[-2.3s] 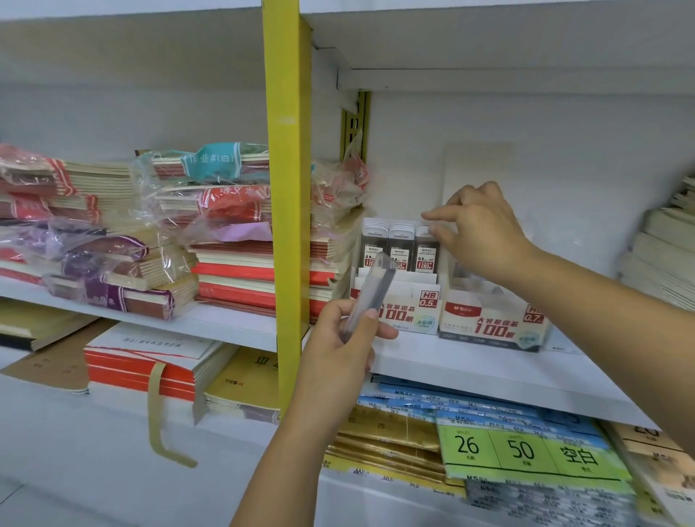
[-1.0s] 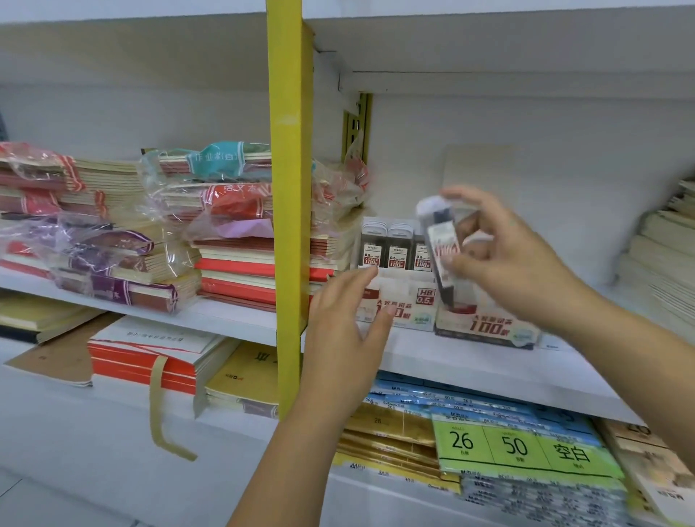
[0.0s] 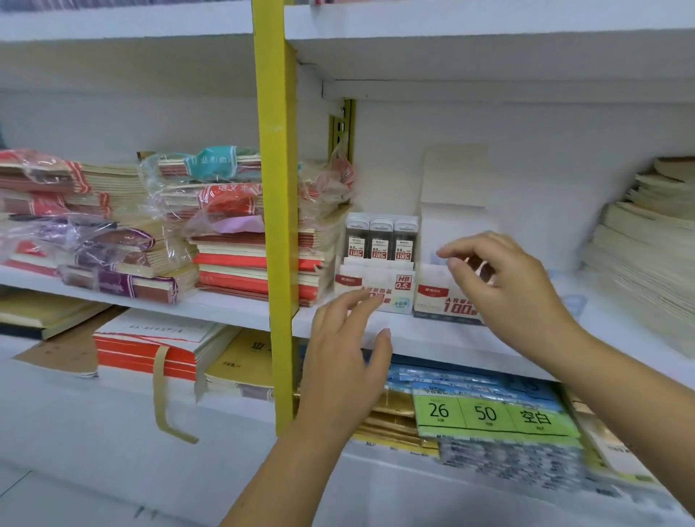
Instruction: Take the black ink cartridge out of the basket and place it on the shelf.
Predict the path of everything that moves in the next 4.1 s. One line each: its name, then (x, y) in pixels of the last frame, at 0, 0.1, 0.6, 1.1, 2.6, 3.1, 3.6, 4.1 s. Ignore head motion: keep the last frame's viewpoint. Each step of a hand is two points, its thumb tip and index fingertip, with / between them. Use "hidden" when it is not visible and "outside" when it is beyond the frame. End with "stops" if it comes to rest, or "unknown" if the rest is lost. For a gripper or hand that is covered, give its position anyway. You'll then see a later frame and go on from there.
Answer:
black pencil lead case: hidden hidden hidden hidden outside outside (454, 428) (457, 394)
black pencil lead case: hidden hidden hidden hidden outside (457, 471) (426, 403) (407, 393)
left hand: (386, 328)/(383, 295) (408, 374)/(410, 350) outside outside outside (469, 483)/(466, 453) (444, 411)/(444, 390) (416, 395)/(412, 381)
right hand: (449, 261)/(435, 257) (465, 333)/(453, 331) outside outside outside (472, 486)/(457, 458) (451, 394)/(459, 377) (475, 370)/(469, 345)

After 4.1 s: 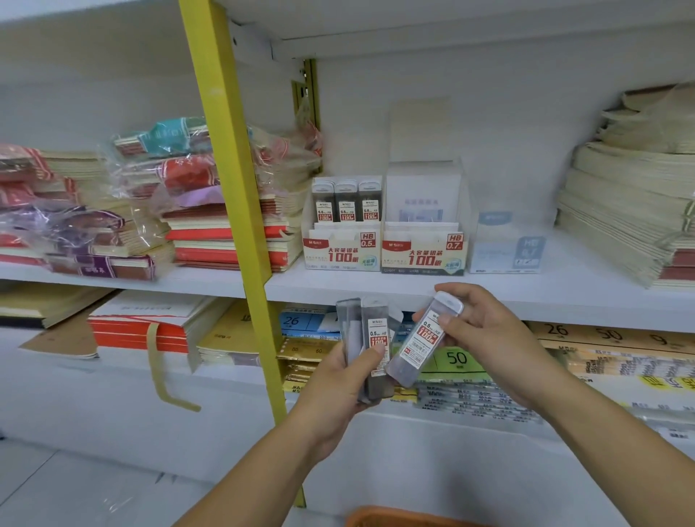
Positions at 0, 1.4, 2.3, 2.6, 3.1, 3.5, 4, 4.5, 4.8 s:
black pencil lead case: (424, 339) (358, 202) stops
black pencil lead case: (376, 342) (308, 249) (335, 190) (337, 188) (339, 198) (340, 206) stops
black pencil lead case: hidden hidden (296, 247) (294, 246) (307, 246) (338, 166) (315, 192) (323, 203) (315, 200)
left hand: (381, 342)/(380, 331) (309, 245)/(309, 237) (293, 240)/(294, 237) (291, 238)/(295, 236) (308, 245)/(312, 233) (290, 243)/(304, 243) (282, 242)/(291, 240) (286, 242)/(290, 239) (304, 246)/(305, 240)
right hand: (435, 314)/(430, 292) (348, 182)/(341, 181) (337, 182)/(339, 168) (337, 177)/(339, 156) (317, 203)/(307, 187) (350, 142)/(349, 135) (312, 175)/(311, 163) (324, 184)/(321, 179) (307, 205)/(297, 195)

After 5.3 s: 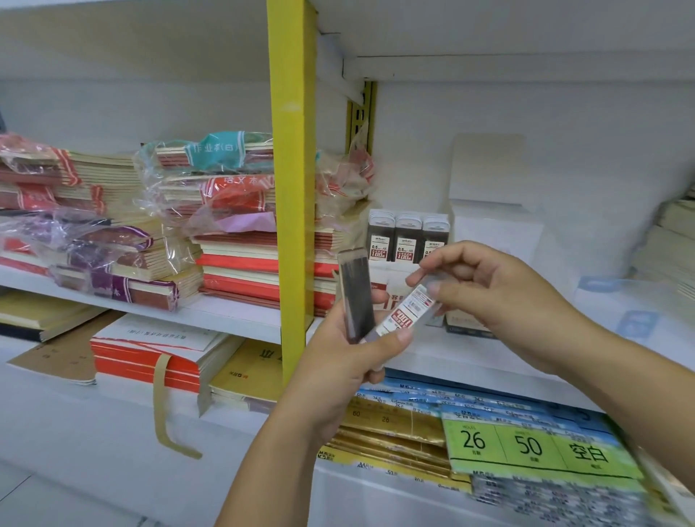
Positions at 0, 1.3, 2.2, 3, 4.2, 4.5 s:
black pencil lead case: (406, 312) (374, 241) (377, 241) hidden hidden hidden
black pencil lead case: (356, 293) (334, 283) (401, 311) (391, 211) hidden hidden
left hand: (412, 332)/(398, 299) (331, 290)/(342, 283) (383, 324)/(362, 286) (382, 311)/(364, 263) outside outside
right hand: (421, 286)/(418, 269) (369, 235)/(368, 211) (423, 306)/(410, 275) (390, 208)/(399, 163) outside outside

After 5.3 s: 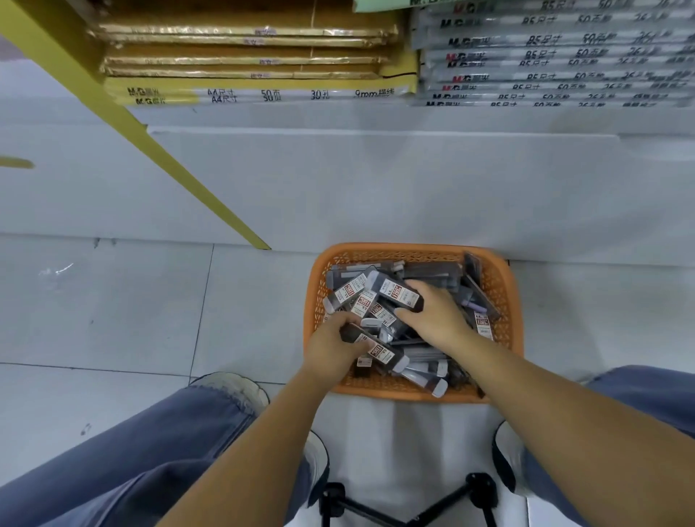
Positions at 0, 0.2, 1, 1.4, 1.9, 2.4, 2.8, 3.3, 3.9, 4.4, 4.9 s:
black pencil lead case: (395, 291) (391, 300) (439, 253) (457, 183) hidden hidden hidden hidden hidden hidden hidden
black pencil lead case: hidden hidden (419, 288) (412, 241) outside outside hidden hidden hidden hidden hidden
black pencil lead case: hidden hidden (346, 325) (337, 298) hidden hidden hidden hidden hidden hidden hidden
left hand: (371, 343)/(362, 326) (361, 339)/(350, 326) (366, 295)/(371, 285) (340, 214)/(368, 217) unknown
right hand: (396, 308)/(400, 285) (394, 310)/(396, 290) (424, 292)/(417, 269) (424, 248)/(418, 209) unknown

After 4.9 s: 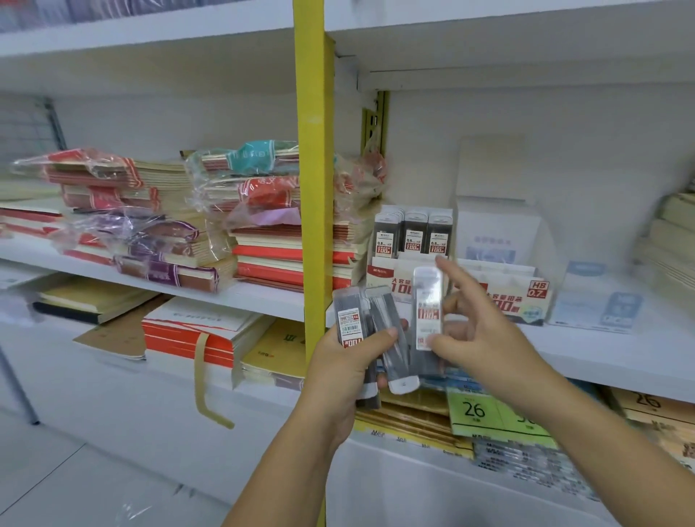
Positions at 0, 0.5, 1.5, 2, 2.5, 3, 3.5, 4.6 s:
black pencil lead case: (427, 321) (386, 222) (384, 239) stops
black pencil lead case: (391, 339) (357, 313) (428, 346) (438, 325) (414, 222) (411, 239) stops
black pencil lead case: (352, 331) (315, 306) (366, 344) (355, 335) (349, 315) (360, 312) (406, 333) (438, 205)
black pencil lead case: hidden hidden hidden hidden hidden (347, 325) (383, 348) (360, 323)
left hand: (395, 328)/(390, 313) (351, 298)/(339, 289) (411, 342)/(401, 331) (394, 327)/(386, 325) (356, 304)/(369, 309) (367, 299)/(370, 296) (419, 335)/(411, 322) (365, 304)/(372, 293)
right hand: (419, 334)/(431, 249) (388, 222)/(393, 186) (456, 360)/(433, 349) (476, 315)/(469, 294) (414, 197)/(415, 187) (408, 218)/(406, 210) (418, 311)/(414, 280) (435, 210)/(469, 158)

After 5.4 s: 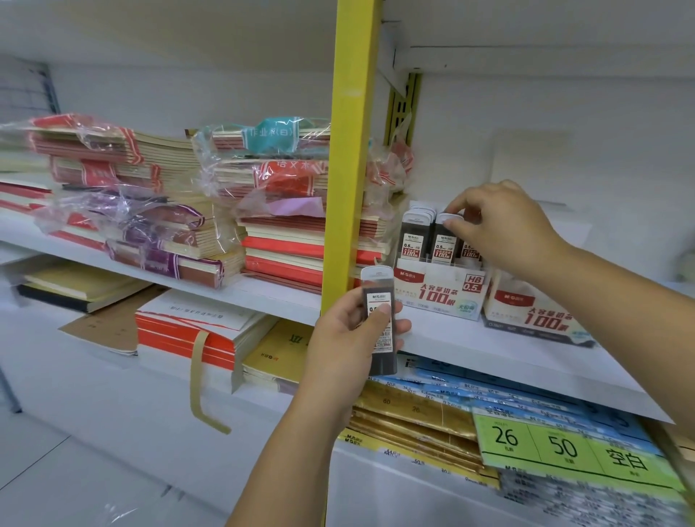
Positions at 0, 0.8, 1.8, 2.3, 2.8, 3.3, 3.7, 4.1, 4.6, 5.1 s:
black pencil lead case: (379, 321) (484, 217) (444, 240) stops
left hand: (384, 301)/(388, 283) (417, 312)/(416, 277) (427, 313)/(410, 262) (468, 426)/(450, 369) outside outside outside outside outside outside
right hand: (442, 214)/(445, 206) (516, 180)/(522, 156) (447, 212)/(444, 205) (539, 364)/(517, 350) outside outside outside outside outside outside

